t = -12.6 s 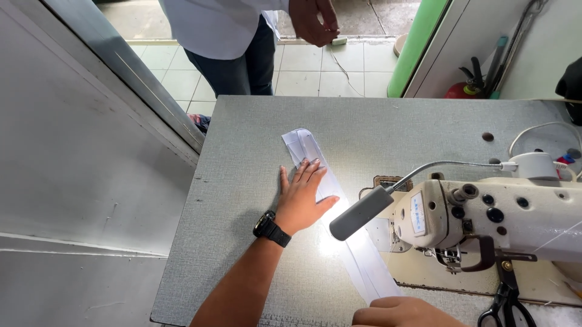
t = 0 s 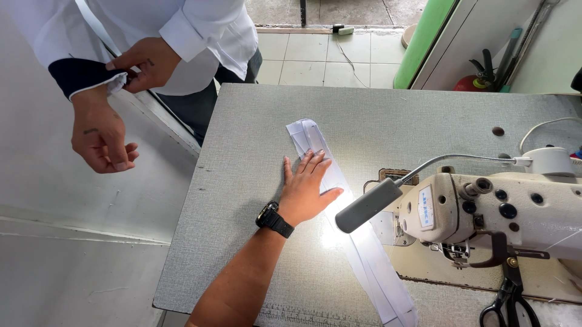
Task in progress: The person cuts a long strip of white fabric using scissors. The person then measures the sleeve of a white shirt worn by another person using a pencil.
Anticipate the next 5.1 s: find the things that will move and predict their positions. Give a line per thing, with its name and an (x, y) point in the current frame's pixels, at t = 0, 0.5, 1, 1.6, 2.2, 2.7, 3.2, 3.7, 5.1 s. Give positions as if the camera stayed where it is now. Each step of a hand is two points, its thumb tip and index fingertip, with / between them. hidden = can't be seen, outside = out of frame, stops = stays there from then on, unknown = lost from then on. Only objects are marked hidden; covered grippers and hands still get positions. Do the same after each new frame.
left hand: (340, 191)/(329, 162) (97, 135)/(75, 126) (82, 133)/(107, 141) (130, 167)/(130, 148) (122, 181)/(133, 156) (188, 151)/(189, 138) (221, 161)/(231, 134) (215, 146)/(218, 126) (183, 120)/(190, 113)

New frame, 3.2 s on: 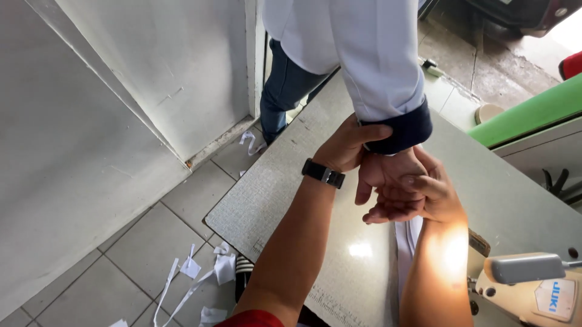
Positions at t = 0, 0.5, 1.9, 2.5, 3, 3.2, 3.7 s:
left hand: (388, 132)/(400, 111) (422, 120)/(402, 98) (386, 72)/(385, 68) (411, 80)/(406, 68) (391, 91)/(385, 88) (391, 94)/(386, 90) (392, 86)/(383, 89)
right hand: (408, 184)/(386, 148) (415, 170)/(413, 137) (420, 152)/(450, 116) (437, 153)/(459, 124) (435, 153)/(449, 128) (438, 155)/(451, 130) (419, 170)/(435, 146)

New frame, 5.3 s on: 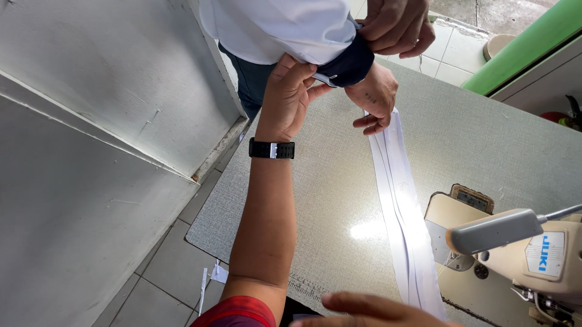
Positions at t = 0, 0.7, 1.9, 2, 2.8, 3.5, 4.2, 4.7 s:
yellow pencil: hidden hidden outside outside (558, 312) (368, 152) (308, 153) (257, 166)
left hand: (315, 67)/(311, 60) (334, 92)/(315, 82) (285, 146)/(274, 116) (284, 140)/(281, 124) (313, 153)/(294, 143) (295, 156)/(288, 138) (267, 136)/(269, 140) (258, 146)/(261, 147)
right hand: outside/(312, 315) (360, 68)/(371, 61) outside/(436, 323) outside outside (347, 133)/(328, 111) (296, 145)/(296, 117) (279, 150)/(284, 150)

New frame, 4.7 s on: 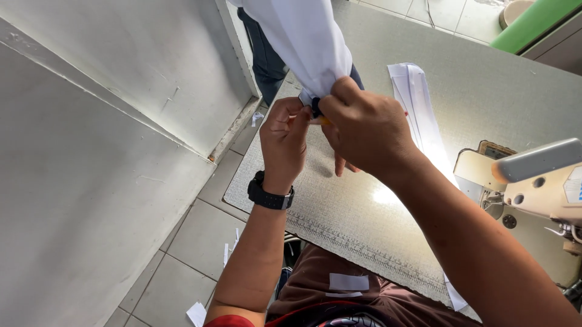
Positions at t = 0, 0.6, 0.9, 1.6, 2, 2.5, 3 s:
yellow pencil: (321, 121) (330, 115) (324, 117) (321, 100) (327, 99) (326, 98) (383, 110)
left hand: (306, 110)/(310, 111) (307, 107)/(312, 107) (305, 106)/(308, 107) (309, 104)/(316, 96) (316, 111)/(319, 104) (309, 112)/(311, 109) (291, 112)/(293, 111)
right hand: (326, 114)/(332, 112) (327, 118)/(323, 111) (325, 120)/(320, 108) (319, 104)/(322, 98) (318, 106)/(325, 102) (320, 105)/(326, 103) (365, 107)/(357, 70)

